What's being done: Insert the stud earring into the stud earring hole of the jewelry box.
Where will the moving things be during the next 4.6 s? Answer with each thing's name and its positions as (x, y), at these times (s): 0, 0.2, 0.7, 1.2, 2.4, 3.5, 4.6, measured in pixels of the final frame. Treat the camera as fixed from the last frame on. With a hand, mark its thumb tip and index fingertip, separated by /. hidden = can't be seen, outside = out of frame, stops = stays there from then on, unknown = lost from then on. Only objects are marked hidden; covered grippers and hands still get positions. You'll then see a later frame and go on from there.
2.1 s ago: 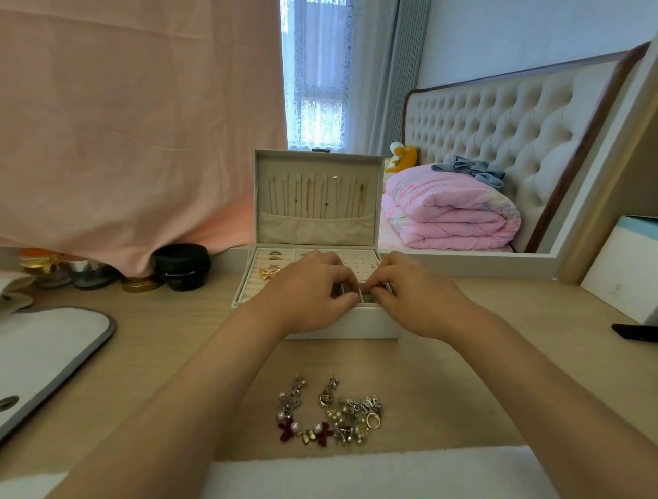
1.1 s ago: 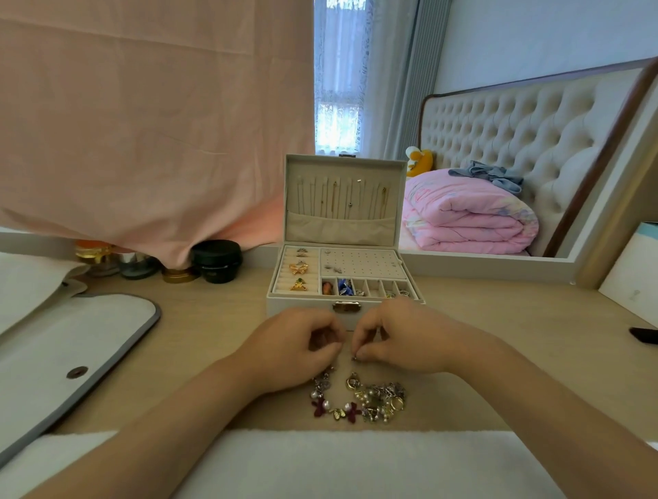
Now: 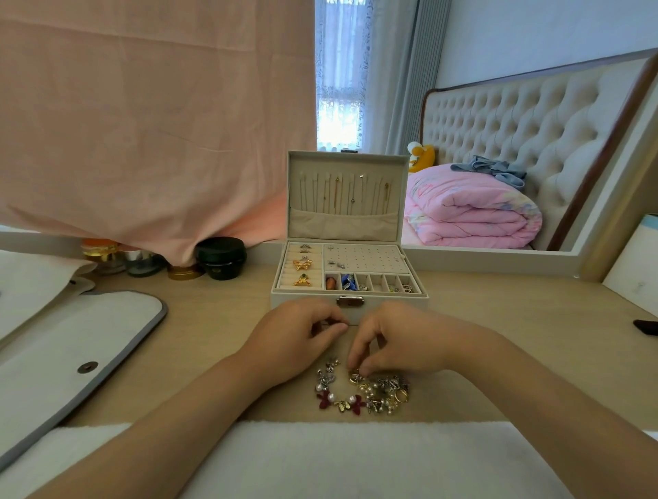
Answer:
small silver stud earring: (347, 325) (346, 324) (356, 314) (347, 298) (323, 230) (323, 233) (347, 251)
small gold stud earring: (356, 371) (357, 360) (361, 317) (353, 296) (339, 241) hidden hidden
left hand: (346, 326)/(352, 320) (345, 325)/(352, 323) (353, 317)/(362, 311) (348, 299)/(352, 302) (321, 228)/(327, 216) (330, 237)/(323, 225) (328, 243)/(340, 238)
right hand: (356, 371)/(344, 365) (358, 358)/(354, 356) (362, 315)/(363, 308) (357, 322)/(352, 291) (337, 236)/(337, 238) (335, 239)/(328, 221) (346, 250)/(345, 249)

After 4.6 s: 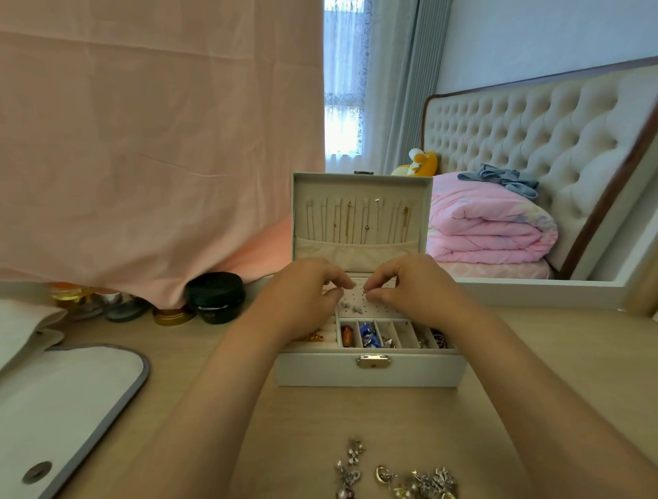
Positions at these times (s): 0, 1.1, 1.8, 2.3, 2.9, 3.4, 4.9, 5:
small crystal stud earring: (356, 448) (356, 448) (356, 448) (351, 459) (329, 444) (333, 428) (376, 273) (375, 271)
silver flower stud earring: (353, 460) (353, 460) (353, 460) (353, 460) (345, 461) (348, 463) (378, 281) (379, 279)
left hand: (343, 286)/(356, 279) (358, 296)/(363, 285) (346, 436)/(359, 439) (343, 469)/(359, 469) (329, 451)/(340, 446) (329, 436)/(346, 435) (376, 272)/(377, 273) (376, 268)/(378, 273)
right hand: (363, 291)/(362, 291) (377, 296)/(363, 289) (368, 439)/(350, 433) (360, 441)/(352, 439) (352, 469)/(327, 443) (348, 464)/(340, 456) (377, 283)/(374, 271) (379, 279)/(373, 268)

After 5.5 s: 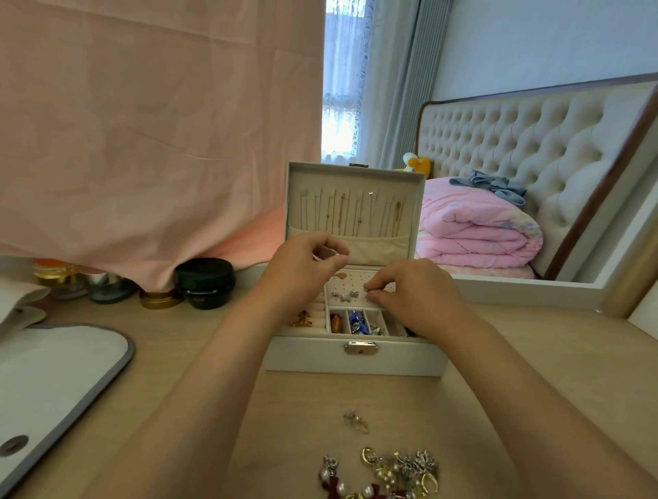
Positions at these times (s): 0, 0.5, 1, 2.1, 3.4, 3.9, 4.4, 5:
small crystal stud earring: (347, 255) (345, 259) (359, 267) (372, 253) (365, 259) (363, 283) (352, 296) (354, 296)
left hand: (347, 255)/(350, 252) (347, 261)/(350, 254) (359, 267)/(363, 262) (370, 254)/(376, 259) (364, 264)/(365, 256) (353, 275)/(354, 274) (345, 294)/(353, 292) (351, 292)/(356, 286)
right hand: (367, 289)/(365, 284) (367, 287)/(367, 288) (376, 272)/(365, 257) (377, 255)/(376, 249) (371, 269)/(361, 252) (362, 279)/(360, 277) (356, 289)/(352, 291) (367, 290)/(352, 291)

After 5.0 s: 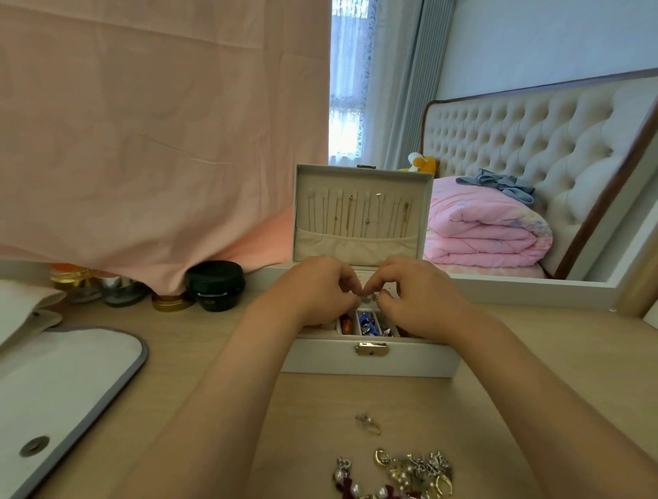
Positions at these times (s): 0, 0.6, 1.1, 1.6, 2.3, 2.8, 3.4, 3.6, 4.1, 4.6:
silver pearl stud earring: (367, 423) (367, 423) (368, 422) (359, 389) (351, 379) (370, 385) (385, 341) (382, 308) (383, 255) (366, 264)
silver pearl drop earring: (341, 470) (341, 470) (341, 470) (341, 470) (350, 424) (382, 398) (391, 348) (389, 319) (391, 261) (389, 288)
left hand: (361, 293)/(365, 287) (358, 344)/(361, 337) (368, 419)/(375, 402) (354, 390)/(360, 381) (352, 376)/(359, 380) (369, 386)/(376, 373) (384, 343)/(392, 349) (383, 308)/(389, 319) (384, 251)/(388, 247) (363, 260)/(369, 255)
right hand: (377, 292)/(362, 293) (377, 373)/(360, 373) (368, 424)/(364, 418) (370, 402)/(367, 397) (350, 424)/(344, 424) (377, 385)/(364, 383) (389, 332)/(394, 322) (387, 305)/(396, 295) (391, 260)/(387, 252) (389, 285)/(387, 282)

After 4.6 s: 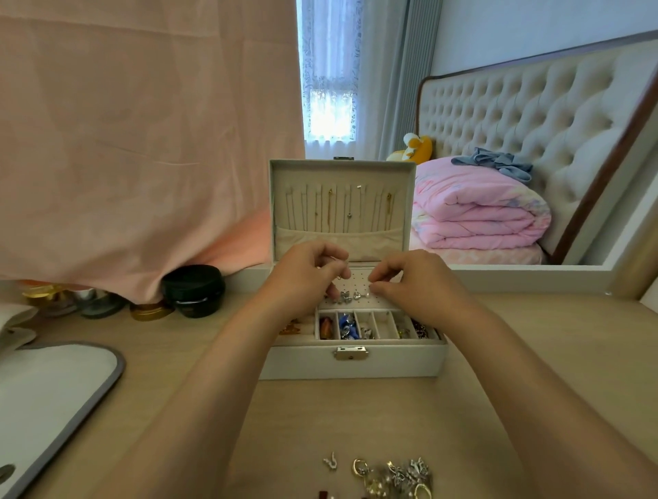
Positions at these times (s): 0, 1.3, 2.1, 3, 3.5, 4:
silver pearl stud earring: (345, 262) (369, 290) (351, 283) (367, 256) (361, 283) (354, 295)
silver pearl drop earring: (370, 287) (384, 318) (374, 293) (364, 297) stops
left hand: (342, 259)/(348, 254) (367, 290)/(372, 282) (351, 281)/(360, 272) (364, 253)/(368, 261) (354, 282)/(360, 279) (350, 292)/(358, 280)
right hand: (371, 284)/(369, 281) (383, 312)/(383, 313) (377, 283)/(372, 288) (369, 260)/(364, 250) (361, 283)/(361, 280) (357, 294)/(363, 295)

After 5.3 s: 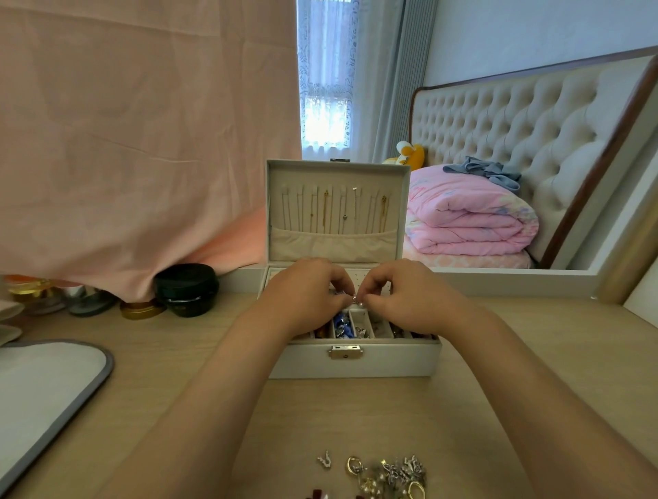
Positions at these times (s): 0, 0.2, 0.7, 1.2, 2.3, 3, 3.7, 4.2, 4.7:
silver pearl stud earring: (358, 301) (356, 299) (359, 308) (362, 319) (362, 319) (362, 319) hidden hidden hidden
gold hoop earring: (416, 491) (416, 491) (416, 491) (416, 491) (414, 492) (388, 435) (389, 306) (380, 306) (379, 331)
small gold hoop earring: (355, 465) (355, 465) (355, 465) hidden (351, 461) (359, 416) (373, 288) (374, 289) (380, 292)
left hand: (354, 292)/(357, 290) (356, 294)/(356, 284) (364, 314)/(368, 311) (421, 495)/(412, 461) (355, 469)/(358, 460) (359, 420)/(374, 413) (374, 289)/(378, 284) (377, 287)/(376, 287) (384, 295)/(379, 294)
right hand: (364, 297)/(358, 302) (368, 297)/(359, 300) (377, 322)/(365, 322) (425, 475)/(397, 459) outside/(416, 489) (385, 439)/(376, 425) (384, 304)/(389, 302) (378, 303)/(378, 303) (382, 293)/(379, 294)

